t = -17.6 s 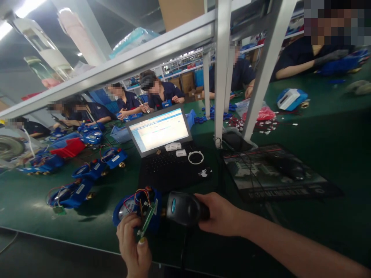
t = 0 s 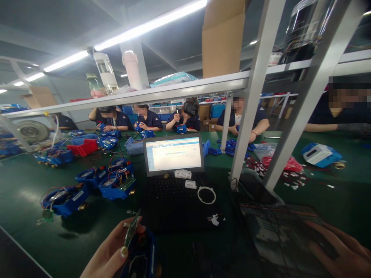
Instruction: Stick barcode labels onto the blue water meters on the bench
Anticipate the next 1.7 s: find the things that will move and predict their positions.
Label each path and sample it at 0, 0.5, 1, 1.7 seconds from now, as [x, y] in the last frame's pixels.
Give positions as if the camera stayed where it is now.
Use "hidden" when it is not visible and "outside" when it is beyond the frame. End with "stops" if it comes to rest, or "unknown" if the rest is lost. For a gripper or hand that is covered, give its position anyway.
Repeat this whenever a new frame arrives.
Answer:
blue water meter with wired circuit board: hidden [138, 259] [132, 273] outside
black handheld barcode scanner: [201, 256] [201, 256] [201, 256] [194, 273]
black computer mouse: hidden hidden [303, 254] [354, 268]

